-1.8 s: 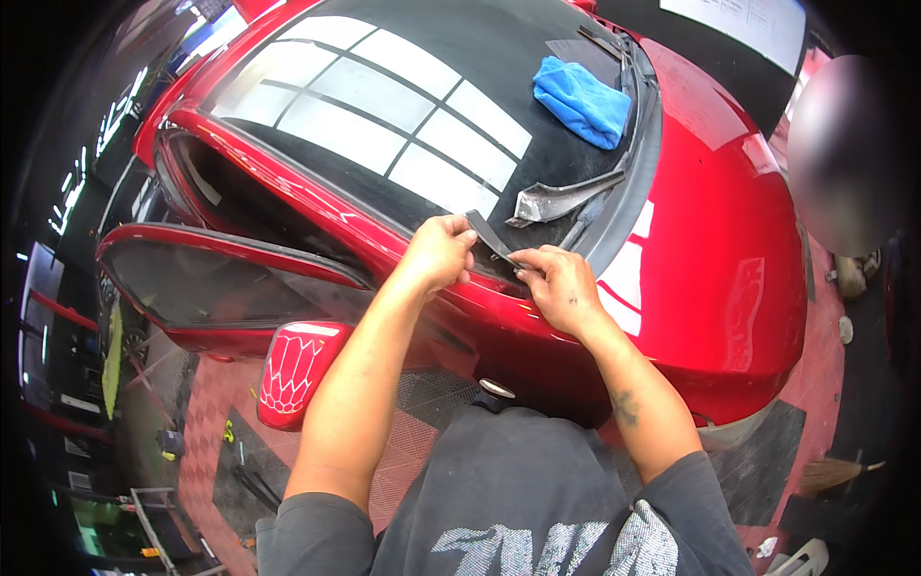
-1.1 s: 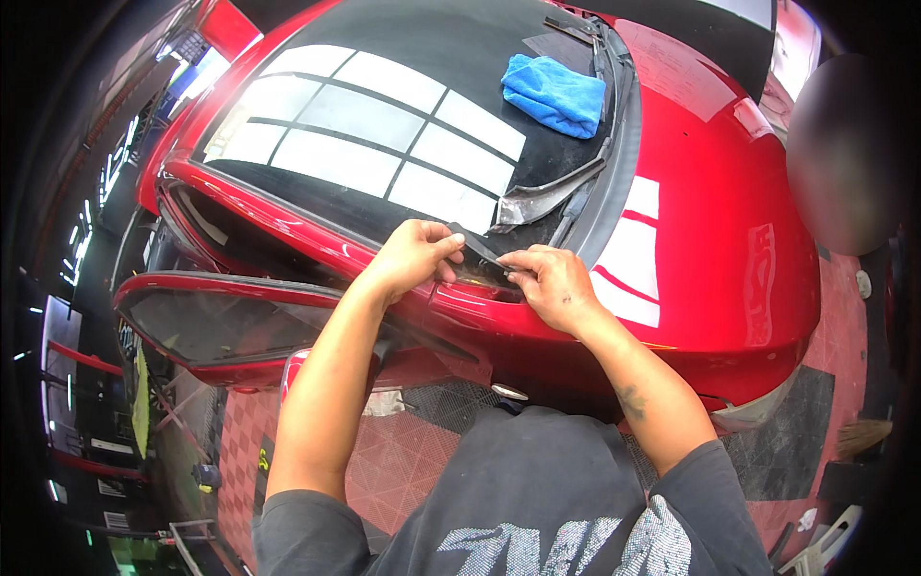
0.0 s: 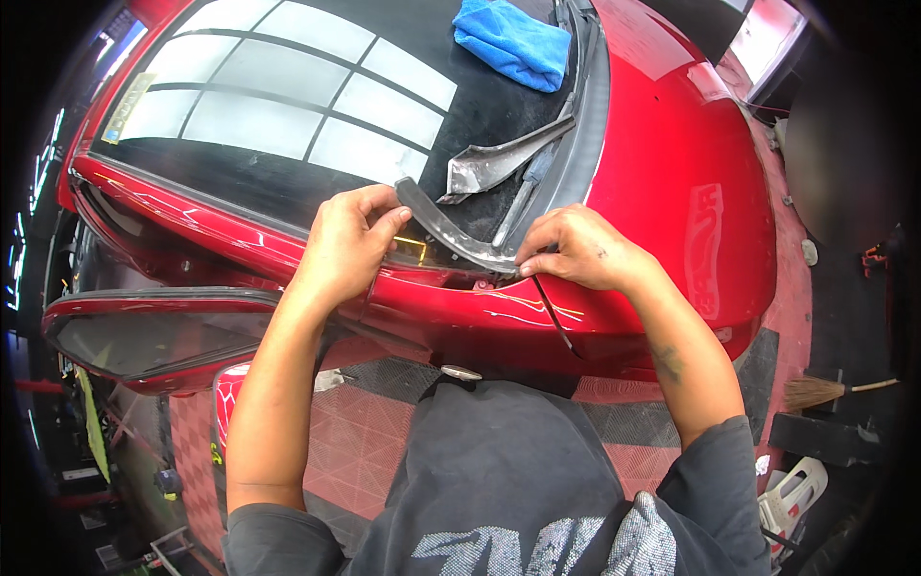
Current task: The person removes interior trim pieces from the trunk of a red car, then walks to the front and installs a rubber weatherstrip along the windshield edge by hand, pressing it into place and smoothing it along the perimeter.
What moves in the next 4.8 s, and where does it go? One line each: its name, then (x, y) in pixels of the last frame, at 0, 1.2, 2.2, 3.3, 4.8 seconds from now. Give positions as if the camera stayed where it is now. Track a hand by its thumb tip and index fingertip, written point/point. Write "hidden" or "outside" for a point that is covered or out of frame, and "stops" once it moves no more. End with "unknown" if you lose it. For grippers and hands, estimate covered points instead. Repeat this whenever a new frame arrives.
curved dark gray plastic corner trim: (450, 238) (466, 276) (459, 266) (473, 276) (440, 268)
left hand: (405, 212)/(399, 220) (406, 275)/(395, 256) (402, 266)/(399, 247) (458, 323)/(447, 274) (393, 288)/(393, 269)
right hand: (530, 271)/(526, 260) (556, 293)/(529, 276) (547, 308)/(524, 283) (520, 313)/(513, 283) (466, 320)/(460, 292)

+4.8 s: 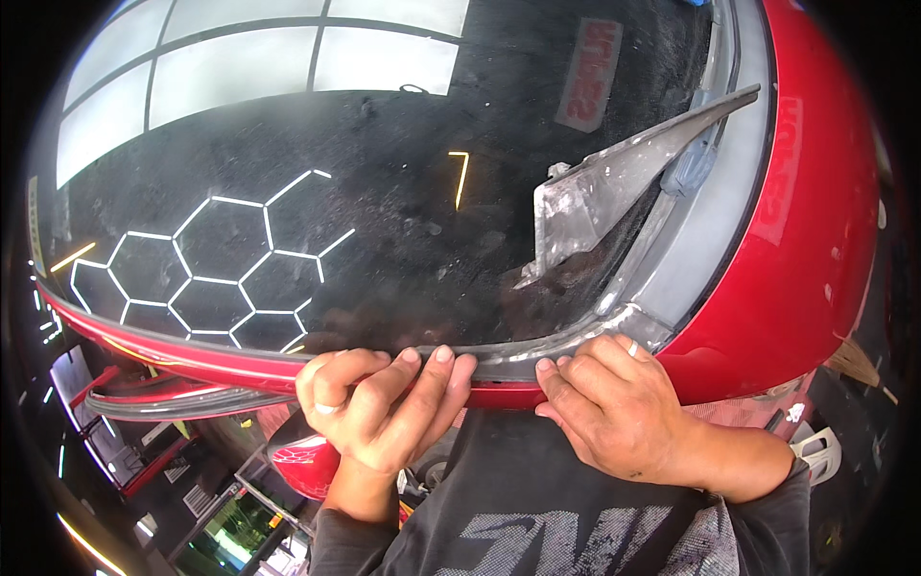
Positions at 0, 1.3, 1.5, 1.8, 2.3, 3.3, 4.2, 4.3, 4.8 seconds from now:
curved dark gray plastic corner trim: (518, 359) (506, 366) (510, 357) (516, 363) (622, 411) stops
curved dark gray plastic corner trim: (612, 180) (612, 180) (612, 180) (612, 180) (612, 180) (612, 180) (774, 441) (732, 450) (668, 462)
left hand: (448, 361)/(445, 360) (461, 388)/(460, 362) (489, 392)/(487, 354) (486, 395)/(481, 358) (367, 457)/(325, 408) (540, 371)/(535, 352) (588, 358)/(587, 330) (602, 343)/(594, 314) (578, 312)/(548, 281)
right hand: (550, 405)/(545, 371) (529, 414)/(526, 358) (519, 417)/(522, 366) (515, 411)/(524, 385) (545, 422)/(568, 348) (697, 280)/(713, 232) (759, 438)/(757, 432) (715, 452)/(711, 452) (646, 474)/(651, 478)

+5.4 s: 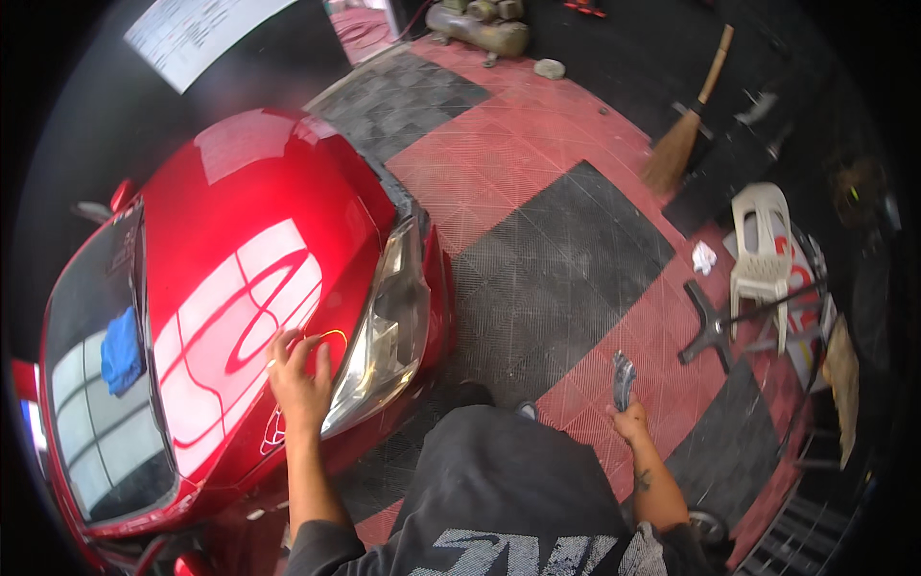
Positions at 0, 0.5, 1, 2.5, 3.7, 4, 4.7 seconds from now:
curved dark gray plastic corner trim: (623, 383) (622, 218) hidden (307, 60) (149, 165) (133, 160) (129, 181)
left hand: (323, 346)/(316, 338) (431, 159)/(426, 157) (420, 68)/(417, 68) (251, 64)/(250, 67) (147, 161)/(149, 164) (132, 158)/(129, 169) (139, 174)/(136, 180)
right hand: (610, 412)/(627, 394) (628, 246)/(634, 233) (580, 173)/(585, 176) (316, 55)/(314, 57) (143, 148)/(135, 152) (135, 155)/(131, 165) (123, 179)/(119, 181)

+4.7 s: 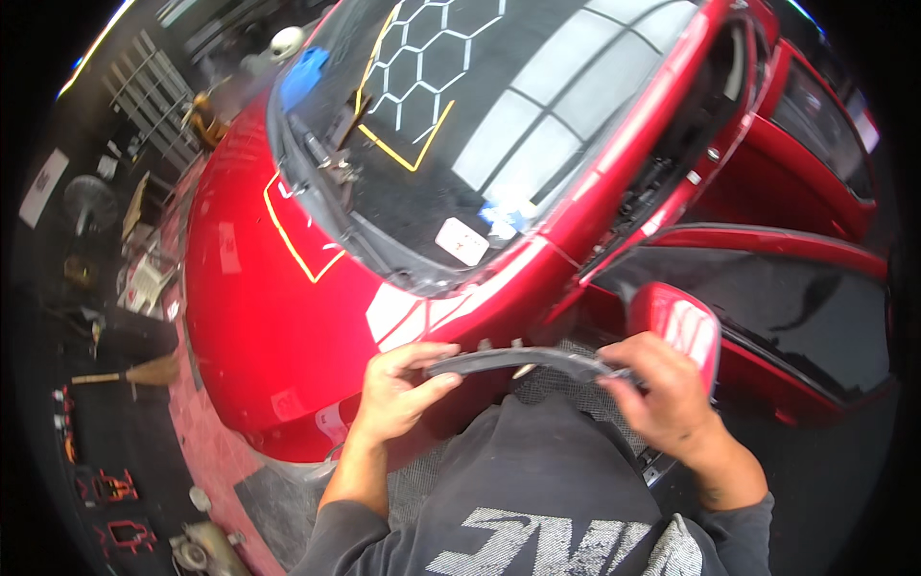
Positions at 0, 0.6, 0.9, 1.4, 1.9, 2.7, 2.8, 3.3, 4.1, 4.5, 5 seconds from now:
curved dark gray plastic corner trim: (521, 357) (475, 230) (444, 178) (455, 226) (469, 260) (455, 274) (455, 274) (452, 282) (461, 290) (467, 278) (470, 275)
left hand: (451, 378)/(450, 347) (402, 292)/(407, 275) (343, 238)/(344, 218) (423, 249)/(442, 230) (426, 302)/(440, 262) (397, 300)/(399, 278) (398, 299)/(399, 278) (391, 311)/(399, 294) (437, 336)/(434, 305) (436, 334)/(435, 297) (439, 304)/(443, 271)
right hand: (605, 380)/(600, 352) (514, 192)/(513, 178) (501, 218)/(497, 173) (467, 207)/(449, 165) (531, 248)/(506, 239) (529, 259)/(508, 252) (528, 257)/(508, 249) (525, 267)/(501, 256) (521, 273)/(502, 262) (546, 230)/(524, 216) (549, 236)/(523, 227)

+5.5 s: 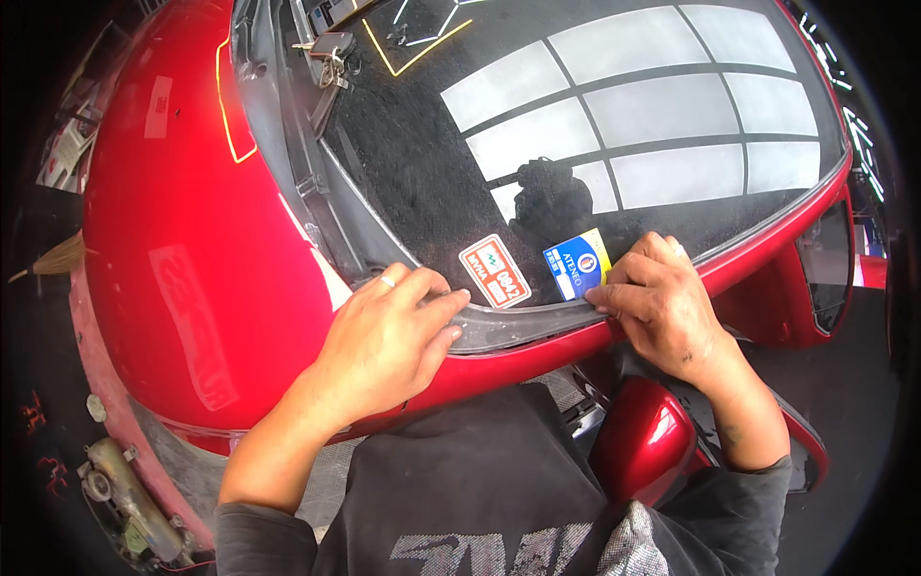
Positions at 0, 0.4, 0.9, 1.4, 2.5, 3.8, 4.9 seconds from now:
left hand: (447, 331)/(461, 296) (446, 339)/(465, 303) (454, 349)/(460, 304) (478, 373)/(479, 313) (491, 393)/(490, 318) (511, 386)/(522, 334) (530, 391)/(525, 333)
right hand: (618, 308)/(599, 293) (624, 317)/(598, 292) (612, 334)/(605, 309) (578, 355)/(572, 321) (585, 334)/(564, 306) (582, 331)/(555, 314) (553, 383)/(562, 330)

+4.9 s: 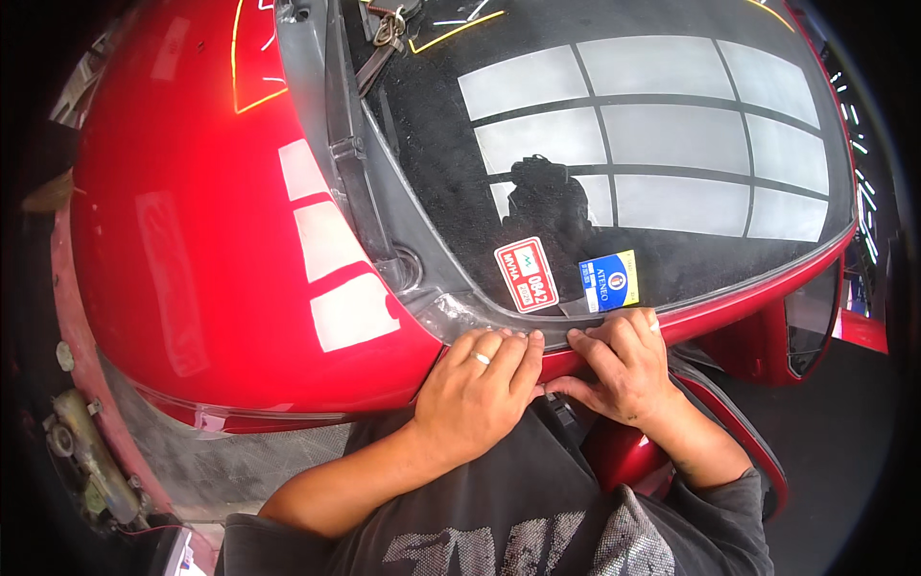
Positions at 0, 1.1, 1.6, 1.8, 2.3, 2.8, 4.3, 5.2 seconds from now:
curved dark gray plastic corner trim: (507, 324) (519, 329) (521, 330) (526, 331) (524, 334) (516, 333) (496, 323) (492, 338)
left hand: (532, 394)/(538, 337) (490, 320)/(474, 294) (499, 308)/(497, 295) (487, 322)/(499, 309) (475, 334)/(500, 318) (468, 339)/(495, 302) (543, 386)/(545, 333) (427, 328)/(438, 304)
right hand: (555, 388)/(573, 338) (601, 324)/(611, 314) (613, 322)/(607, 309) (614, 324)/(603, 311) (616, 330)/(598, 313) (619, 335)/(608, 322) (557, 378)/(565, 333) (554, 384)/(559, 336)

